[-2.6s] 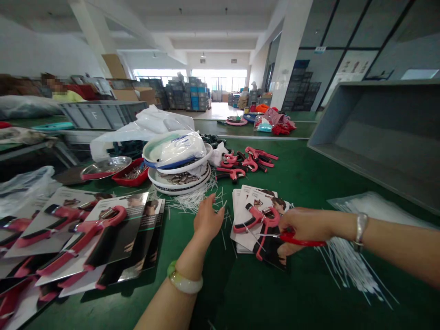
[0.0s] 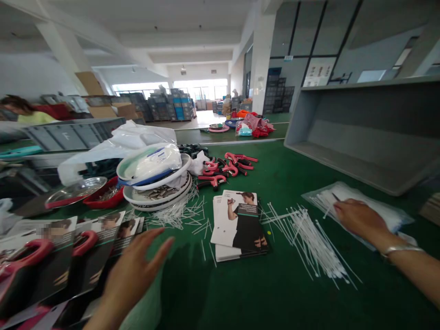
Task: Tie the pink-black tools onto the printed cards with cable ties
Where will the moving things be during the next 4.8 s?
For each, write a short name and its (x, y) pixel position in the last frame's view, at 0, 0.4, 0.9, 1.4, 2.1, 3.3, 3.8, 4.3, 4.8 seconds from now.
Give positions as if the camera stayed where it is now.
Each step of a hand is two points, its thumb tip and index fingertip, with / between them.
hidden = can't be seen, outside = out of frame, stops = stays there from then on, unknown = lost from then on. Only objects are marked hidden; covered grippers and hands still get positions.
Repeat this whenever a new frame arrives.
red-handled scissors: (340, 202) (349, 212) stops
printed packaging card: (241, 222) (238, 220) (236, 224) (236, 226) (235, 221) (242, 228) (230, 220) (207, 220) (203, 222)
white cable tie: hidden hidden (303, 194) (304, 175) (256, 223) hidden hidden (224, 205) (214, 214)
left hand: (185, 237)/(178, 227) (221, 224)/(212, 226) (224, 232)/(222, 219) (227, 229)/(226, 220) (230, 236)/(227, 216) (231, 242)/(236, 223) (218, 232)/(225, 219) (206, 221)/(212, 219) (203, 220)/(205, 212)
right hand: (333, 211)/(332, 216) (297, 211)/(306, 218) (300, 192)/(301, 193) (303, 174)/(307, 176) (258, 228)/(254, 223) unknown

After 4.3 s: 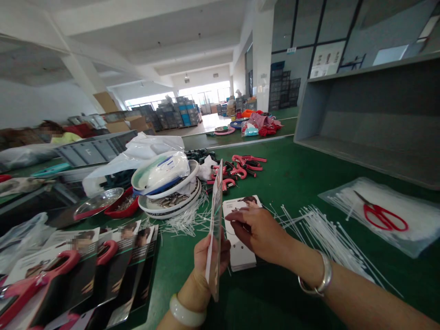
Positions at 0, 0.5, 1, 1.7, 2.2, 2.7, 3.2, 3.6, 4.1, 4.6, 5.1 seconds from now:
printed packaging card: (216, 229) (211, 232) (210, 233) (235, 229) (245, 222) (246, 229) (249, 228) (250, 230) (250, 229) (250, 230) (248, 227)
white cable tie: (232, 213) (224, 222) (223, 218) (235, 217) (242, 216) (244, 223) (247, 227) (249, 229) (249, 229) (251, 230) (253, 225)
white cable tie: hidden hidden hidden hidden hidden hidden hidden hidden (299, 209) (309, 205) (282, 216)
left hand: (216, 229)/(222, 227) (213, 229)/(215, 220) (211, 229)/(214, 220) (223, 236)/(230, 229) (234, 233)/(232, 217) (235, 233)/(227, 217) (235, 237)/(228, 220) (237, 240)/(229, 223) (237, 240)/(230, 223) (239, 241)/(232, 227) (245, 243)/(236, 229)

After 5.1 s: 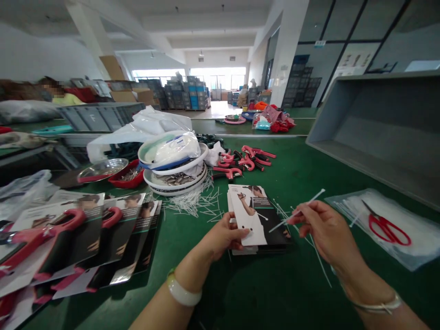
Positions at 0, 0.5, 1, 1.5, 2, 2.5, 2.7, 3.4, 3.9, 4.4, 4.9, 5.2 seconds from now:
printed packaging card: (256, 216) (253, 209) (253, 214) (253, 217) (257, 207) (254, 204) (254, 205) (249, 211) (245, 214) (245, 207) (255, 220) (254, 222)
white cable tie: (261, 215) (262, 209) (267, 214) (265, 218) hidden hidden hidden hidden (253, 216) (252, 203) (255, 215) hidden
white cable tie: (297, 211) (285, 217) (288, 221) (270, 231) (256, 216) (262, 221) (264, 224) (245, 217) (237, 230) (232, 210) (233, 225) (228, 224)
left hand: (252, 231)/(242, 217) (255, 226)/(244, 213) (267, 243)/(263, 234) (260, 239)/(259, 238) (260, 223)/(256, 225) (265, 226)/(262, 230) (267, 228)/(265, 230) (253, 217)/(242, 207) (242, 232)/(242, 233) (225, 200)/(224, 205) (237, 220)/(228, 210) (241, 228)/(230, 220)
right hand: (295, 205)/(297, 212) (276, 215)/(277, 220) (266, 226)/(269, 233) (274, 243)/(262, 230) (273, 233)/(267, 220) (270, 231)/(266, 219) (271, 230)/(267, 218) (266, 237)/(258, 225) (261, 242)/(246, 232) (257, 228)/(251, 219) (267, 181)/(267, 182) (227, 175)/(228, 170)

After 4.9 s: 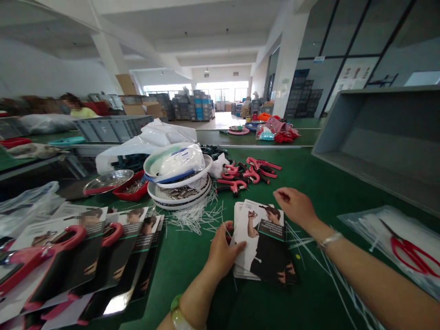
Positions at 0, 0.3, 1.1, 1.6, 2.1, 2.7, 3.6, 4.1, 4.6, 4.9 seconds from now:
printed packaging card: (263, 241) (257, 239) (257, 245) (263, 245) (263, 250) (267, 253) stops
white cable tie: (263, 235) hidden hidden (266, 247) hidden hidden (272, 226) (274, 226) (273, 225) (270, 227)
white cable tie: (239, 246) (234, 243) (237, 245) (241, 248) (238, 247) (232, 277) (232, 277) (232, 277) (232, 277) hidden
pink-black hand gripper: (232, 185) (232, 183) (233, 186) (263, 199) (267, 249) (267, 248) (270, 254) stops
left hand: (243, 241)/(234, 228) (248, 249)/(235, 240) (250, 252)/(238, 244) (252, 251)/(240, 246) (253, 251)/(241, 246) (263, 223)/(258, 218) (263, 230)/(269, 228) (262, 232)/(270, 229) (271, 238)/(272, 235) (268, 229)/(269, 230)
right hand: (274, 197)/(274, 198) (231, 189)/(233, 183) (219, 196)/(218, 191) (268, 186)/(274, 186) (267, 265)/(269, 257) (274, 246)/(269, 246) (267, 235)/(265, 240) (265, 234)/(265, 241) (263, 236)/(265, 241) (269, 235)/(265, 230)

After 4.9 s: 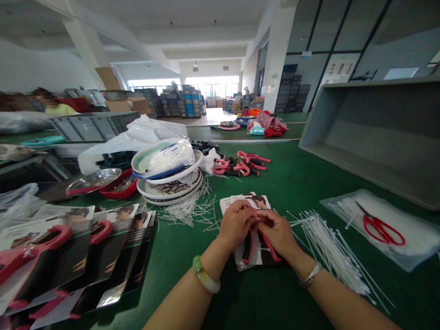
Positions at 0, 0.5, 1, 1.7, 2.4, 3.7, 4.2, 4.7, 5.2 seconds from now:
white cable tie: (256, 212) (254, 211) (244, 217) (237, 211) stops
white cable tie: hidden hidden hidden (224, 255) (248, 235) (245, 232) (248, 230) (248, 231) (248, 234)
pink-black hand gripper: (255, 237) (253, 234) (253, 235) (254, 237) (248, 229) stops
left hand: (255, 215)/(257, 216) (251, 220)/(249, 217) (252, 227)/(245, 224) (234, 234)/(228, 234) (241, 236)/(246, 235) (242, 232)/(246, 231) (246, 235)/(246, 230) (243, 236)/(244, 234) (240, 233)/(241, 232)
right hand: (256, 220)/(253, 217) (253, 219)/(250, 221) (258, 236)/(253, 241) (273, 256)/(268, 258) (251, 236)/(251, 223) (241, 236)/(238, 221) (252, 230)/(247, 232) (259, 228)/(251, 229) (261, 241)/(259, 244)

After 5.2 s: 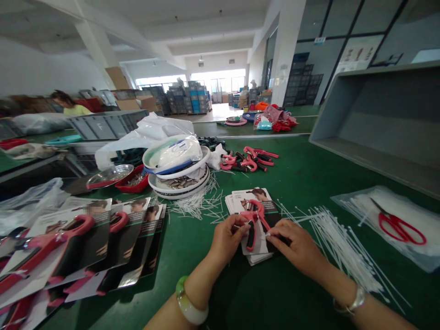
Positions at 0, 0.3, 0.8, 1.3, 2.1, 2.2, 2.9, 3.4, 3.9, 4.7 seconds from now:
left hand: (248, 226)/(249, 226) (247, 228)/(251, 228) (247, 228)/(253, 228) (247, 228)/(252, 228) (246, 229)/(250, 227) (246, 228)/(251, 228) (246, 228)/(252, 229) (248, 228)/(254, 229) (255, 231)/(259, 230) (248, 232)/(248, 220)
right hand: (269, 235)/(267, 238) (260, 230)/(256, 230) (260, 230)/(259, 232) (258, 230)/(256, 233) (258, 230)/(257, 235) (258, 230)/(257, 235) (257, 230)/(260, 237) (254, 232)/(257, 237) (260, 232)/(258, 233) (264, 230)/(264, 236)

